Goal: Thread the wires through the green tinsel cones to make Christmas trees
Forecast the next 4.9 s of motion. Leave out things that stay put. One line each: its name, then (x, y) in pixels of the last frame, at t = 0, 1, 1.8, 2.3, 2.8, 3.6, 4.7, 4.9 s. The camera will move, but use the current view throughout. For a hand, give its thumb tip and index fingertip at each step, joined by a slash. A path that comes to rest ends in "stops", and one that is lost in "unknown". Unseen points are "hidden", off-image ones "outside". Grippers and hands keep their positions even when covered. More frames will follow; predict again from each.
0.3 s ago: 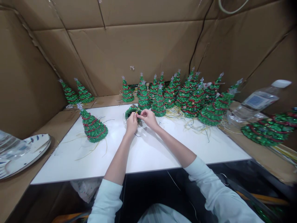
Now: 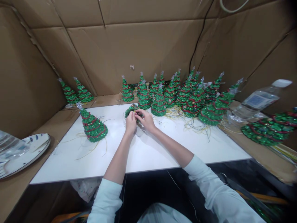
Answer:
right hand: (136, 115)/(134, 112) (137, 115)/(135, 111) (136, 115)/(141, 119) (140, 112)/(140, 114) unknown

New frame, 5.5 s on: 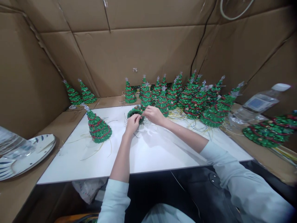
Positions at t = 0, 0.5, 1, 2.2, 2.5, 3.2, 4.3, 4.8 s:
left hand: (140, 116)/(142, 119) (139, 115)/(141, 117) (139, 117)/(139, 121) (145, 120)/(147, 120) (145, 120)/(146, 121) (144, 121)/(147, 121) (108, 110)/(114, 107) (130, 114)/(132, 115)
right hand: (143, 115)/(142, 117) (142, 113)/(141, 114) (143, 116)/(144, 118) (148, 118)/(147, 119) (148, 118)/(148, 119) (147, 121)/(148, 122) (153, 107)/(150, 112) unknown

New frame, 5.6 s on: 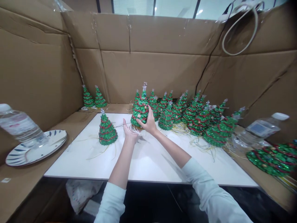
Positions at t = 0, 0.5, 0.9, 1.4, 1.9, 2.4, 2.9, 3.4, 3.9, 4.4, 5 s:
green tinsel Christmas tree with wires: (141, 110) (139, 116) (131, 113) (113, 104) (111, 101) stops
green tinsel Christmas tree with wires: (107, 130) (107, 130) (107, 130) (107, 130) (107, 130) (107, 130) (108, 131) (139, 108) (141, 117) (138, 118) (135, 119)
left hand: (126, 118)/(136, 115) (126, 119)/(135, 116) (119, 120)/(127, 115) (120, 121)/(124, 118) (123, 120)/(128, 116) (128, 120)/(132, 117) (147, 125)/(149, 124) (133, 122)/(132, 123) (123, 115)/(132, 116) (127, 117)/(133, 117) (139, 124)/(142, 124)
right hand: (137, 120)/(148, 105) (137, 99)/(144, 92) (133, 86)/(130, 91) (107, 91)/(108, 92) (110, 94)/(110, 91) (103, 110)/(101, 112) (103, 128)/(106, 116) (136, 104)/(141, 93) (143, 107)/(141, 105) unknown

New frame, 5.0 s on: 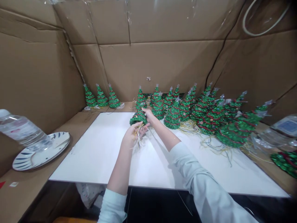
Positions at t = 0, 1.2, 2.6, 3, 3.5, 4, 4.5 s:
green tinsel Christmas tree with wires: (139, 118) (143, 122) (148, 120) stops
left hand: (143, 123)/(146, 123) (153, 130)/(151, 131) (153, 133)/(148, 132) (148, 128)/(146, 128) (149, 129)/(148, 129) (148, 127)/(147, 125) (151, 124)/(151, 126)
right hand: (141, 108)/(141, 109) (143, 119)/(141, 115) (150, 123)/(149, 128) (153, 123)/(151, 126) (153, 123)/(152, 123) unknown

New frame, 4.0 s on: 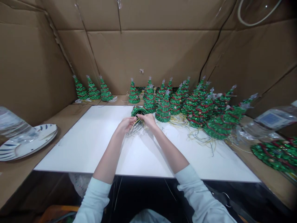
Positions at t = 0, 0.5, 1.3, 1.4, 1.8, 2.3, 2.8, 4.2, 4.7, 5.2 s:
left hand: (137, 119)/(136, 118) (140, 117)/(140, 118) (144, 122)/(140, 121) (144, 122)/(140, 120) (144, 122)/(140, 119) (143, 124)/(142, 122) (139, 120)/(141, 118) (135, 119)/(135, 119) unknown

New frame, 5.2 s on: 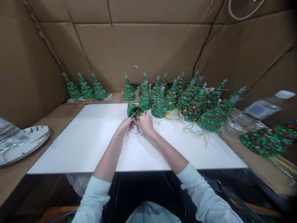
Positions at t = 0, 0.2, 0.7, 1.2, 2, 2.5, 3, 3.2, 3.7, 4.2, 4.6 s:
left hand: (136, 119)/(135, 120) (136, 120)/(135, 120) (138, 118)/(133, 120) (135, 116)/(134, 119) (134, 118)/(134, 118) (132, 116)/(132, 118) (132, 121)/(134, 117) (133, 122)/(133, 117) (132, 122)/(129, 119) stops
right hand: (138, 120)/(137, 120) (138, 119)/(136, 117) (138, 116)/(137, 118) (136, 119)/(139, 124) (134, 120)/(136, 123) (142, 117)/(142, 119) (137, 115)/(136, 116) (135, 115)/(135, 115) stops

